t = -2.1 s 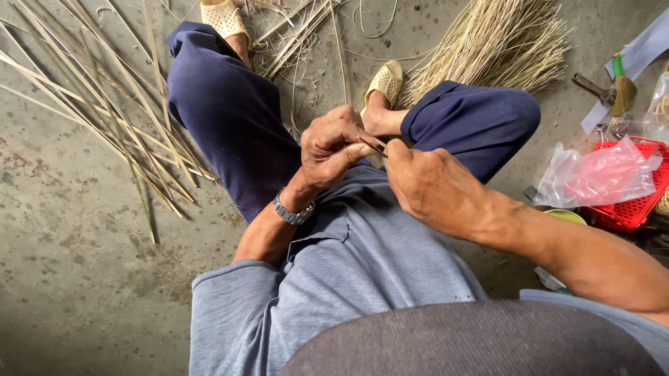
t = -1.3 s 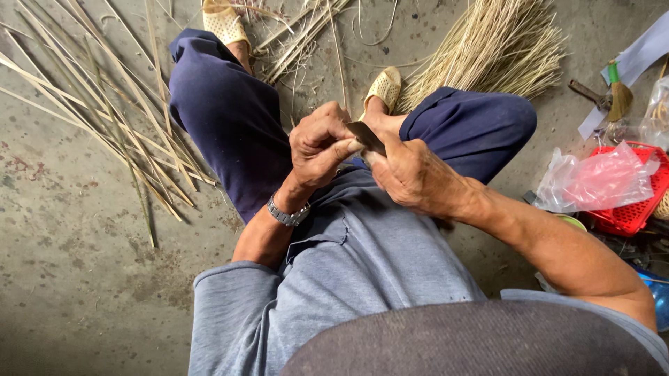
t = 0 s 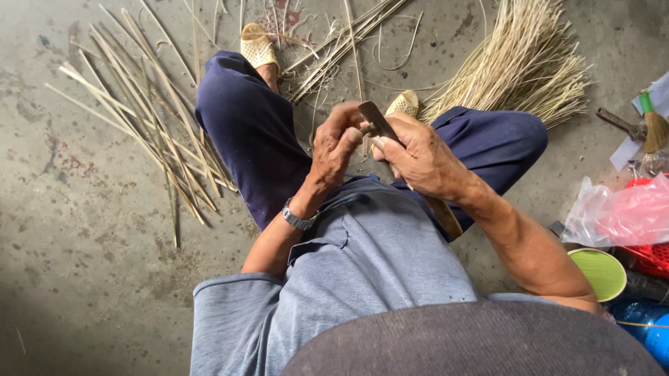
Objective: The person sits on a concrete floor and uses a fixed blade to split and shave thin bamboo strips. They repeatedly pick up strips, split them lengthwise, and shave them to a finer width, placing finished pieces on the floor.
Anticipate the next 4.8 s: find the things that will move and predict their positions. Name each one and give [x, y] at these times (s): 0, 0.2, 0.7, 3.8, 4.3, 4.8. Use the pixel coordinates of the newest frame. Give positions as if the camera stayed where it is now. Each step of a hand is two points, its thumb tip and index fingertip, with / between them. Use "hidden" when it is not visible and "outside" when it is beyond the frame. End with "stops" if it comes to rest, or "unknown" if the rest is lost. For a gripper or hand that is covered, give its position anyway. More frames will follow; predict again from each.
wooden-handled knife: [410, 167] [397, 177] [391, 171] [473, 41] [437, 22] [388, 158]
long thin bamboo strip: [367, 128] [352, 130] [348, 128] [259, 48] [218, 50] [266, 173]
left hand: [363, 132]/[363, 115] [370, 126]/[349, 85] [355, 115]/[331, 100] unknown
right hand: [377, 139]/[371, 147] [369, 145]/[347, 135] [364, 133]/[352, 139] outside outside [318, 107]/[299, 123]

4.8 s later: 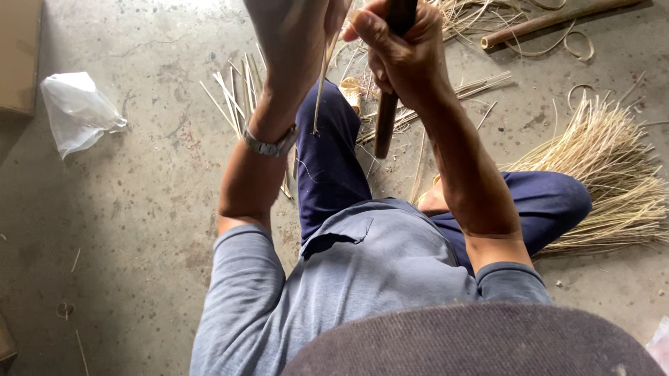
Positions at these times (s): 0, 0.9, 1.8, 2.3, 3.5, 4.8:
wooden-handled knife: [393, 68] [392, 106] [448, 114] [454, 106] [413, 179] [410, 155]
long thin bamboo strip: [329, 52] [404, 57] [444, 78] [422, 82] hidden hidden
long thin bamboo strip: [421, 157] [421, 157] [421, 157] [421, 157] [427, 118] [398, 46]
right hand: [363, 16]/[353, 33] [384, 67]/[383, 66] [448, 75]/[448, 78] [454, 59]/[456, 61] [402, 156]/[400, 160] [402, 138]/[408, 134]

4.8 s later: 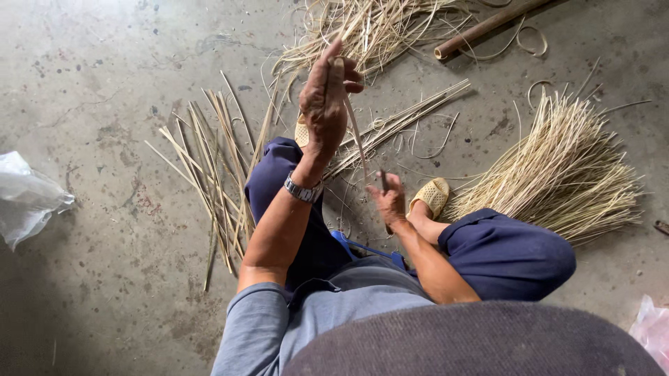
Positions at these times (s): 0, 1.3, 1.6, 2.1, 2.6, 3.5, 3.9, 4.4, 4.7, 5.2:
wooden-handled knife: [386, 196] [403, 267] [402, 270] [401, 269] [393, 279] [410, 279] [406, 267] [448, 273] [446, 273] [428, 258]
long thin bamboo strip: [353, 125] [375, 261] [375, 264] [375, 264] [374, 282] [396, 286] [400, 269] [421, 248] [424, 235] [408, 220]
left hand: [342, 71]/[342, 47] [380, 253]/[385, 241] [381, 259]/[387, 242] [378, 259]/[386, 244] [378, 284]/[381, 264] [400, 284]/[395, 271] [397, 261]/[392, 252] [416, 231]/[425, 174] [422, 220]/[419, 154] [417, 202]/[412, 157]
right hand: [374, 180]/[380, 175] [395, 273]/[388, 244] [395, 275]/[390, 249] [393, 274]/[389, 246] [386, 287]/[389, 275] [414, 306]/[413, 259] [400, 276]/[413, 260] [429, 253]/[429, 229] [427, 235]/[426, 212] [414, 222]/[407, 225]

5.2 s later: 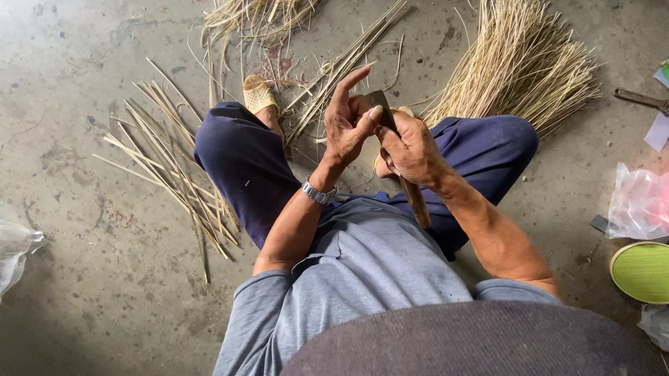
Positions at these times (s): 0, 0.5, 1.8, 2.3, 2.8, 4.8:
wooden-handled knife: [400, 159] [384, 152] [357, 111] [351, 64] [344, 14] [292, 43]
long thin bamboo strip: [368, 117] [343, 98] [329, 86] [360, 59] [301, 94] [271, 148]
left hand: [378, 109]/[363, 68] [342, 101]/[335, 81] [318, 92]/[315, 87] outside outside [213, 10]/[227, 7]
right hand: [379, 128]/[374, 134] [365, 113]/[356, 120] [344, 70]/[348, 79] unknown

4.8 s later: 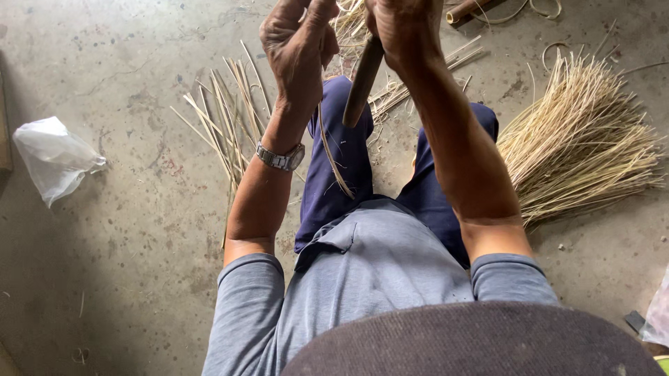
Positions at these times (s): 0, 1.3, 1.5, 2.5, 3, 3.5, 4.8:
wooden-handled knife: [373, 52] [430, 85] [444, 106] [483, 129] [483, 151] [429, 153] [459, 158]
long thin bamboo strip: [326, 136] [376, 70] [400, 88] [415, 116] [393, 141] [382, 152] [402, 164]
left hand: [322, 4]/[332, 6] [332, 38]/[343, 36] [370, 90]/[372, 90] [371, 131]/[380, 124] [347, 132]/[359, 133] [348, 137]/[361, 144] [379, 162]/[393, 171]
right hand: outside [414, 42]/[403, 55] [435, 69]/[425, 78] [480, 96]/[467, 101] [490, 117]/[478, 122] [415, 133]/[405, 143] [452, 138]/[433, 151]

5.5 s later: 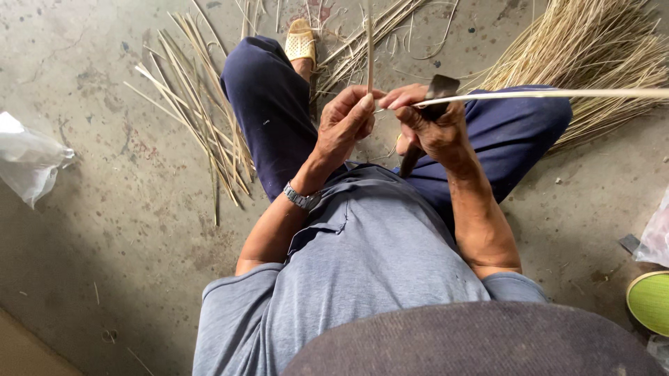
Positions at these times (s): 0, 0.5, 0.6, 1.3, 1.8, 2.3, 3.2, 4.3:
wooden-handled knife: [426, 123] [428, 124] [435, 117] [425, 120] [398, 123] [403, 122] [411, 95] [418, 91]
long thin bamboo strip: [382, 109] [373, 123] [383, 112] [373, 122] [370, 105] [374, 95] [377, 57] [390, 30]
left hand: [364, 99]/[377, 98] [352, 87]/[368, 97] [359, 96]/[380, 97] [350, 96]/[366, 107] [359, 89]/[372, 98] [357, 71]/[371, 79] [366, 34]/[369, 17] [258, 111]/[247, 100]
right hand: [410, 106]/[402, 106] [406, 110]/[394, 114] [413, 105]/[399, 106] [403, 107]/[393, 115] [374, 108]/[371, 110] [380, 108]/[378, 108] [386, 68]/[385, 79] [391, 66]/[389, 76]

